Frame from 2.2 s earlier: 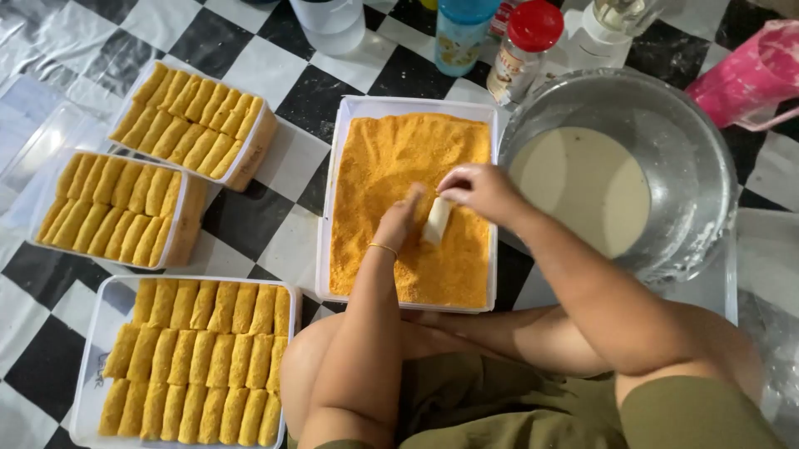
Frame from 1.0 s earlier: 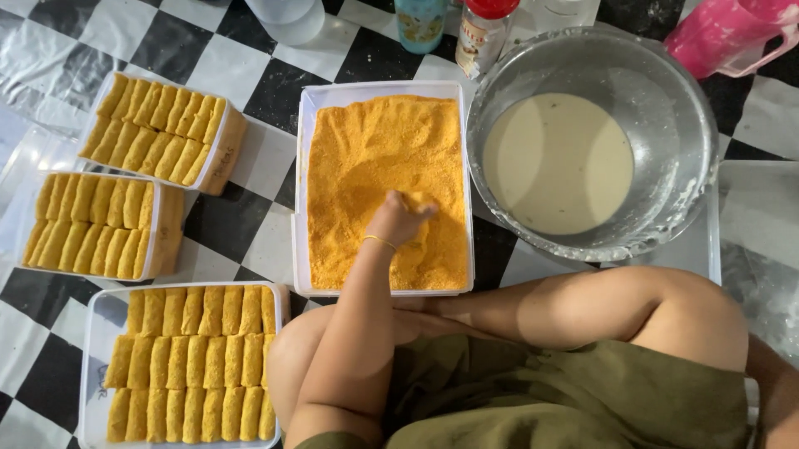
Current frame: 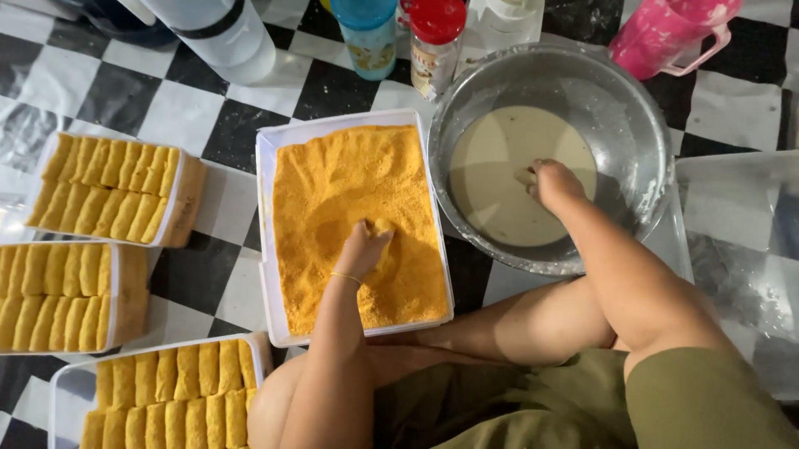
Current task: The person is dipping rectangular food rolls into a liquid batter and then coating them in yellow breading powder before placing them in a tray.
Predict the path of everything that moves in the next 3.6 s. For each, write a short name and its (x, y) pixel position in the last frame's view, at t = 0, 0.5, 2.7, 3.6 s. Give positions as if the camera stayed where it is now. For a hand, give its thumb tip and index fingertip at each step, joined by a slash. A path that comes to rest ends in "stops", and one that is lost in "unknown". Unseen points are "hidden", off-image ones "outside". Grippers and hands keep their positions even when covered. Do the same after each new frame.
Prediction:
food roll: (377, 232) (367, 167) stops
food roll: (529, 178) (546, 156) (377, 241) (315, 187)
food roll: hidden hidden (736, 274) (507, 180)
left hand: (395, 231)/(377, 226) (390, 225)/(371, 207) (391, 234)/(377, 231) (359, 202)/(350, 194)
right hand: (529, 187)/(531, 167) (526, 151)/(533, 128) (750, 274)/(752, 274) (509, 171)/(505, 160)

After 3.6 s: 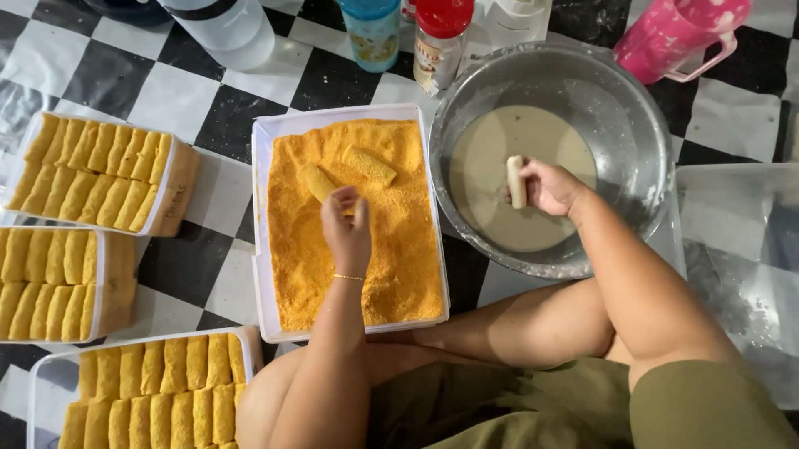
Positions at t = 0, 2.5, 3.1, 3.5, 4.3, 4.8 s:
food roll: (516, 181) (376, 200) (343, 156) stops
food roll: hidden (720, 185) (534, 178) (563, 166) (370, 206) (384, 225)
left hand: (364, 199)/(355, 191) (389, 217)/(375, 202) (368, 197)/(353, 184) (396, 226)/(374, 211) (393, 220)/(362, 206) (379, 206)/(363, 192)
right hand: (518, 172)/(513, 161) (740, 173)/(719, 162) (535, 170)/(532, 162) (562, 170)/(573, 174) (499, 187)/(498, 174) (562, 176)/(559, 169)

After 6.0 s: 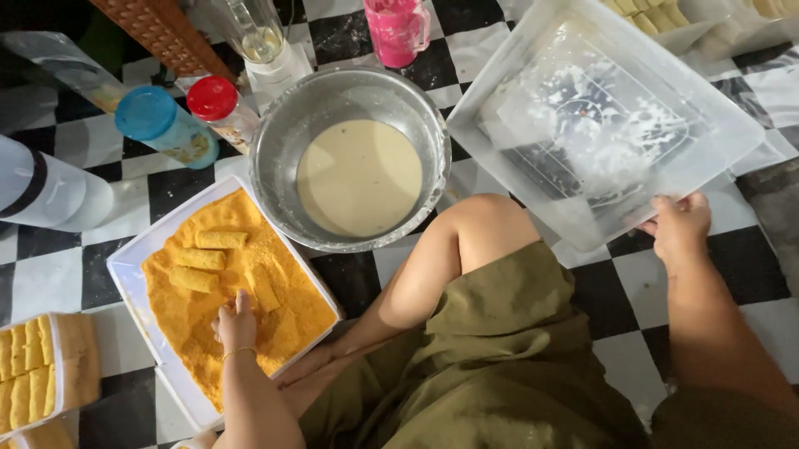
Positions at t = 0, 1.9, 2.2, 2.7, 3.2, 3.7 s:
food roll: (263, 288) (263, 288) (263, 288) (263, 288) (263, 288) (232, 285)
clear container of uncoated rolls: (655, 19) (655, 19) (655, 19) (623, 8) (540, 72) (513, 68)

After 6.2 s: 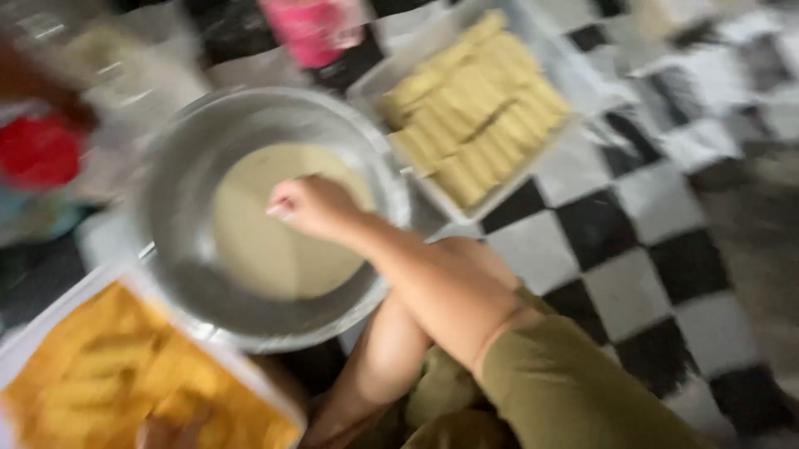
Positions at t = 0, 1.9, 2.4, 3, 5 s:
food roll: (85, 393) (85, 393) (85, 393) (85, 393) outside

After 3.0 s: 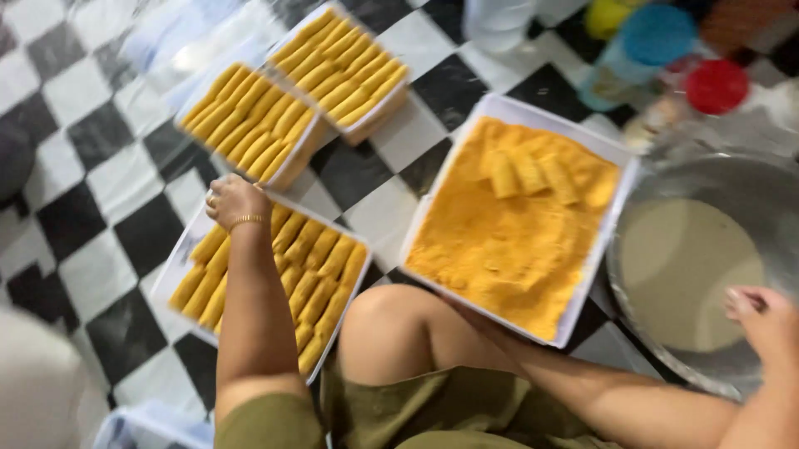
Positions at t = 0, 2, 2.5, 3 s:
food roll: (502, 175) (252, 190) hidden hidden
food roll: (528, 172) (528, 172) (528, 172) (538, 197)
left hand: (258, 183)/(232, 186) (260, 192)/(243, 185) (345, 163)/(337, 123) (552, 203)/(559, 200)

